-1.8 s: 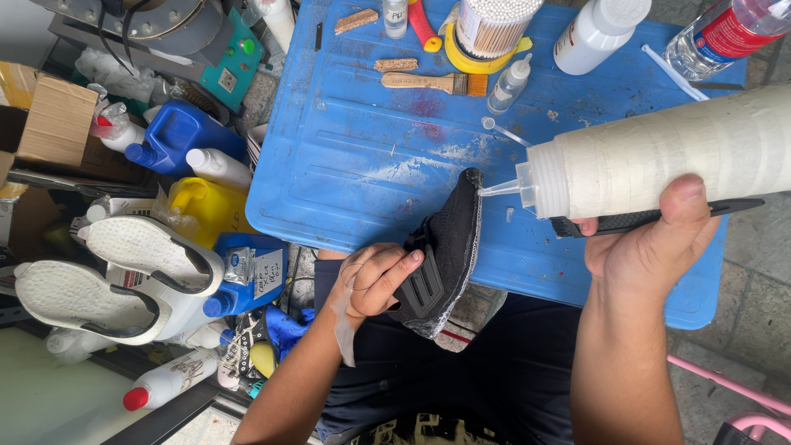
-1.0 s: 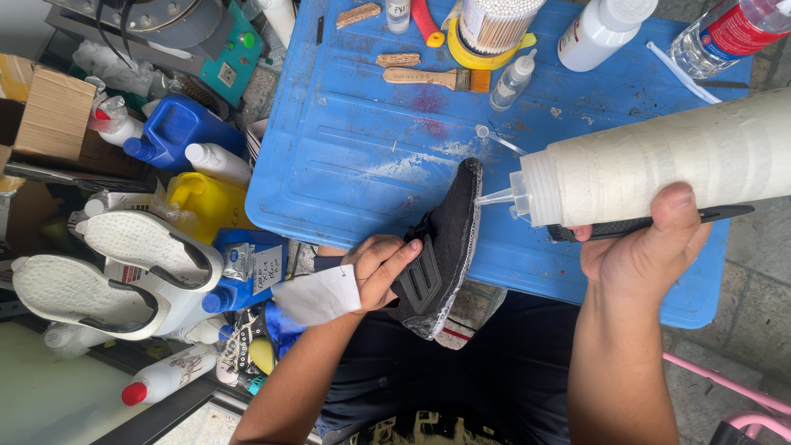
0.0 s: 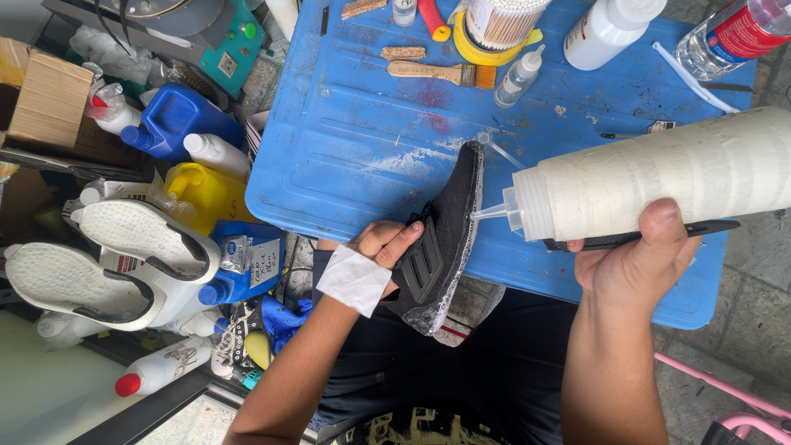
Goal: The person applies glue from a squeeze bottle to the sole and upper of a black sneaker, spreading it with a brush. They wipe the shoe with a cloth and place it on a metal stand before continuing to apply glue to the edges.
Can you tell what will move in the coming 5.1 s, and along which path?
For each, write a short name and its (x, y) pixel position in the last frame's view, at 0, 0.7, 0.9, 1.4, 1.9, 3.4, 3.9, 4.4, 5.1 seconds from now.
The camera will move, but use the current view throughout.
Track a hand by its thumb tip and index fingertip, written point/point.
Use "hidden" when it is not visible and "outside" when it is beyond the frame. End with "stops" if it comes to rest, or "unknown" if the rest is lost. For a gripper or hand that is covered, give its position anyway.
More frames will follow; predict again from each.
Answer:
black sneaker: (439, 242) (438, 236) (436, 232) (439, 225) (435, 216) (423, 239) (431, 243) (433, 246) (441, 242)
large white squeeze bottle of glue: (655, 179) (648, 182) (645, 184) (640, 190) (626, 199) (643, 126) stops
black utility knife: (639, 236) (633, 238) (629, 239) (627, 244) (617, 251) (574, 228) (634, 179) (601, 175) (588, 206)
small white cloth: (353, 279) (352, 274) (352, 269) (352, 252) (351, 247) (328, 264) (339, 287) (338, 284) (349, 288)
left hand: (415, 259)/(418, 227) (420, 250)/(419, 215) (422, 242)/(419, 206) (424, 235)/(420, 196) (424, 222)/(414, 185) (400, 246)/(400, 219) (385, 260)/(410, 237) (390, 258)/(413, 237) (396, 257)/(419, 234)
right hand: (670, 211)/(652, 155) (662, 219)/(643, 170) (654, 215)/(636, 176) (649, 218)/(635, 180) (632, 224)/(624, 187) (623, 175)/(572, 165) (640, 183)/(626, 161) (573, 173)/(575, 167) (559, 199)/(566, 188)

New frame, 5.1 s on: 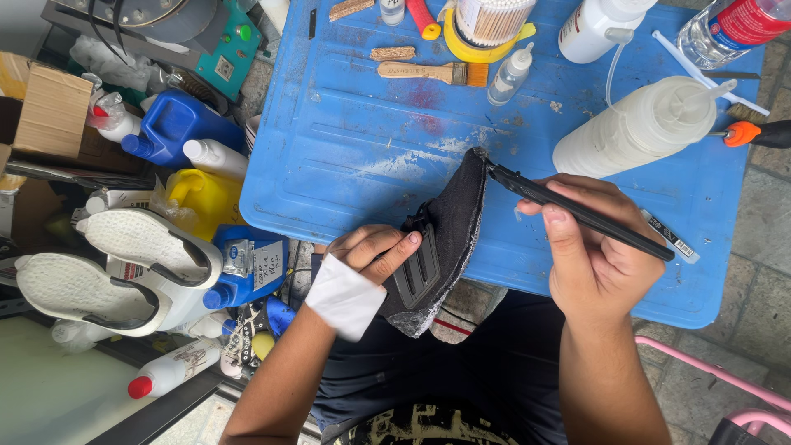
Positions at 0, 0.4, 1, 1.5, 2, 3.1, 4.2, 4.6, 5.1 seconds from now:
black sneaker: (436, 247) (437, 246) (438, 246) (435, 244) (437, 245) (430, 236) (426, 230) (426, 226) (425, 222)
black utility knife: (581, 213) (580, 215) (586, 209) (577, 227) (582, 220) (566, 247) (559, 240) (553, 249) (547, 255)
small white cloth: (345, 297) (302, 292) (328, 247) (297, 285) (314, 277) (299, 286) (307, 263) (288, 262) (300, 268)
left hand: (392, 262)/(413, 241) (405, 268)/(416, 235) (404, 273)/(419, 234) (405, 248)/(418, 230) (413, 258)/(418, 231) (410, 244)/(414, 214) (414, 249)/(412, 208) (417, 246)/(409, 203) (415, 240)/(411, 198)
right hand: (551, 205)/(558, 194) (554, 211)/(560, 200) (560, 203)/(562, 194) (551, 221)/(555, 209) (555, 217)/(559, 203) (538, 238)/(543, 223) (538, 237)/(539, 222) (527, 245)/(532, 228) (521, 251)/(523, 234)

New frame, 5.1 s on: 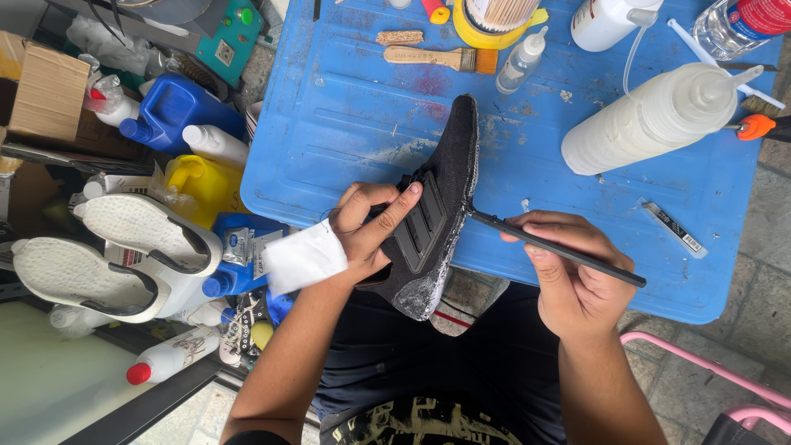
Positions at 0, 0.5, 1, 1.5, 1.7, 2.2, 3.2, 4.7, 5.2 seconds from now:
black sneaker: (431, 213) (430, 207) (428, 202) (430, 203) (430, 202) (431, 197) (433, 187) (435, 160) (426, 154)
black utility knife: (556, 247) (560, 252) (549, 248) (561, 229) (554, 240) (558, 232) (556, 237) (537, 259) (522, 243)
small white cloth: (304, 257) (305, 254) (276, 224) (313, 238) (295, 239) (291, 231) (307, 211) (337, 183) (343, 185)
left hand: (421, 231)/(418, 188) (414, 233)/(414, 180) (417, 226)/(414, 172) (413, 221)/(415, 170) (416, 223)/(416, 172) (417, 212)/(417, 161) (423, 199)/(419, 147) (418, 181)/(418, 119) (413, 175)/(408, 117)
right hand: (530, 244)/(532, 226) (537, 249)/(542, 234) (526, 241)/(529, 230) (539, 216)/(544, 212) (531, 219)/(532, 225) (537, 216)/(539, 217) (530, 227)/(535, 216) (511, 250)/(515, 236) (502, 232)/(507, 221)

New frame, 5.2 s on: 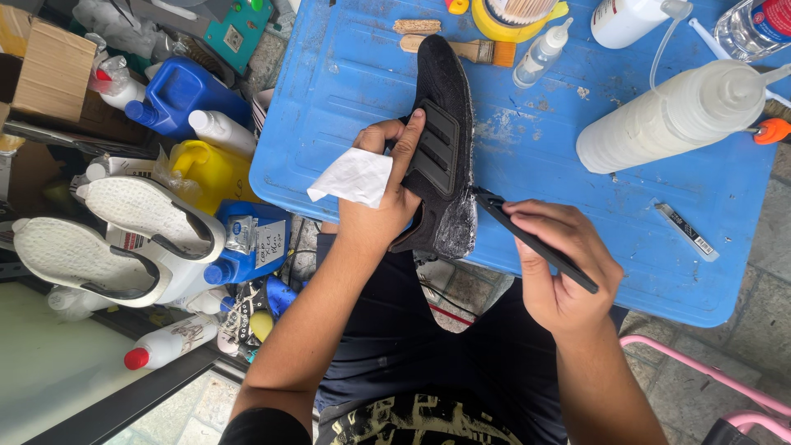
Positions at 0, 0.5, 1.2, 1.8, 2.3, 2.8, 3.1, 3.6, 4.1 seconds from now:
black sneaker: (438, 148) (435, 145) (443, 180) (432, 144) (428, 148) (415, 160) (409, 170) (428, 157) (421, 140)
large white squeeze bottle of glue: (672, 116) (672, 116) (672, 116) (672, 116) (672, 116) (672, 116) (672, 116) (661, 166) (660, 196)
black utility knife: (535, 241) (521, 249) (557, 264) (636, 258) (647, 259) (610, 233) (590, 215) (640, 227) (646, 251)
small white cloth: (352, 177) (349, 175) (331, 210) (337, 171) (334, 172) (329, 210) (332, 235) (342, 219) (337, 240)
left hand: (423, 169)/(422, 109) (414, 169)/(412, 109) (436, 199)/(415, 154) (415, 161)/(389, 161) (409, 185)/(389, 162) (375, 250)/(365, 233) (407, 267)/(401, 231) (428, 255)/(425, 211) (431, 256)/(426, 208)
right hand: (515, 229)/(520, 218) (501, 239)/(503, 227) (531, 254)/(539, 244) (634, 268)/(633, 261) (641, 268)/(650, 261) (725, 195)/(604, 166) (688, 170)/(566, 136) (726, 195)/(660, 167) (647, 234)/(652, 186)

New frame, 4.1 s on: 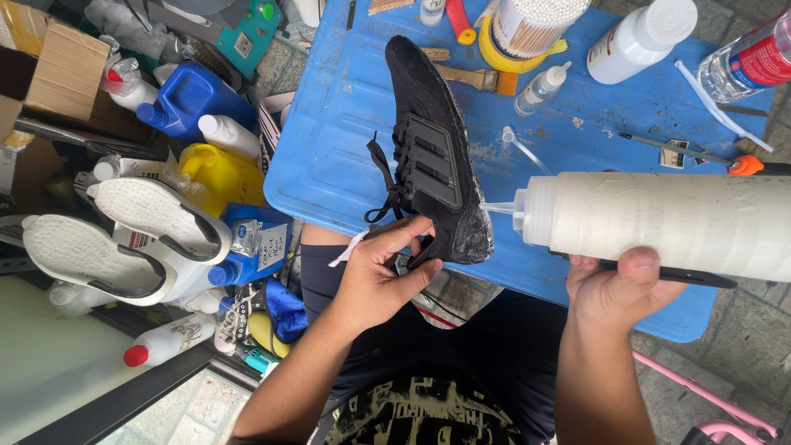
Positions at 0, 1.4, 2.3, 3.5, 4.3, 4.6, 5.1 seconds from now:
black sneaker: (433, 156) (420, 155) (415, 159) (425, 150) (434, 158) (435, 158) (442, 158)
large white squeeze bottle of glue: (661, 225) (629, 257) (661, 260) (661, 164) stops
black utility knife: (643, 271) (639, 309) (674, 308) (584, 262) (589, 219) (559, 230) (543, 247)
small white cloth: (349, 248) (341, 243) (328, 237) (338, 222) (349, 228) (351, 242) (355, 240)
left hand: (438, 267)/(436, 220) (436, 264)/(428, 213) (426, 260)/(412, 201) (423, 253)/(418, 198) (433, 262)/(434, 201) (436, 264)/(436, 204) (441, 262)/(443, 203)
right hand: (645, 256)/(648, 211) (587, 282)/(630, 222) (633, 282)/(656, 232) (631, 237)/(582, 242) (555, 216)/(580, 208) (534, 225)/(551, 210) (519, 235)/(530, 219)

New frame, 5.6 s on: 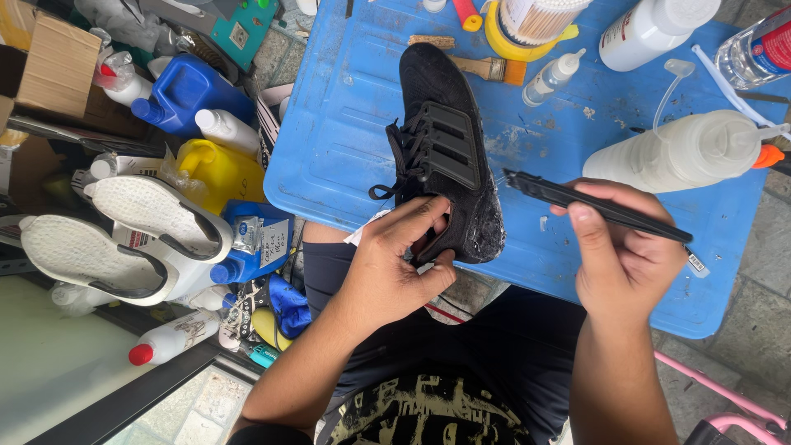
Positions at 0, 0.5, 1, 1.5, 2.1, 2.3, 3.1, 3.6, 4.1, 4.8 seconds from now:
black sneaker: (446, 152) (442, 147) (451, 147) (445, 143) (443, 143) (440, 144) (437, 139) (445, 150) (441, 143) (419, 125)
black utility knife: (598, 208) (564, 238) (596, 231) (575, 239) (545, 269) (554, 265) (544, 284) (563, 274) (586, 255) (560, 262)
small white cloth: (362, 230) (361, 227) (366, 226) (366, 224) (364, 218) (361, 213) (353, 198) (358, 195) (349, 191) (331, 190)
left hand: (445, 258)/(449, 199) (447, 253)/(448, 194) (447, 257)/(451, 197) (445, 253)/(448, 194) (446, 249)/(448, 188) (443, 248)/(445, 186) (440, 236)/(441, 172) (443, 236)/(442, 171) (431, 231)/(432, 168) (436, 204)/(414, 140)
right hand: (574, 208)/(587, 192) (535, 228)/(547, 213) (573, 229)/(586, 210) (544, 228)/(557, 214) (512, 247)/(526, 236) (515, 246)/(531, 236) (510, 271)/(523, 258) (536, 267)/(537, 257) (568, 253)/(567, 251) (531, 246)/(553, 249)

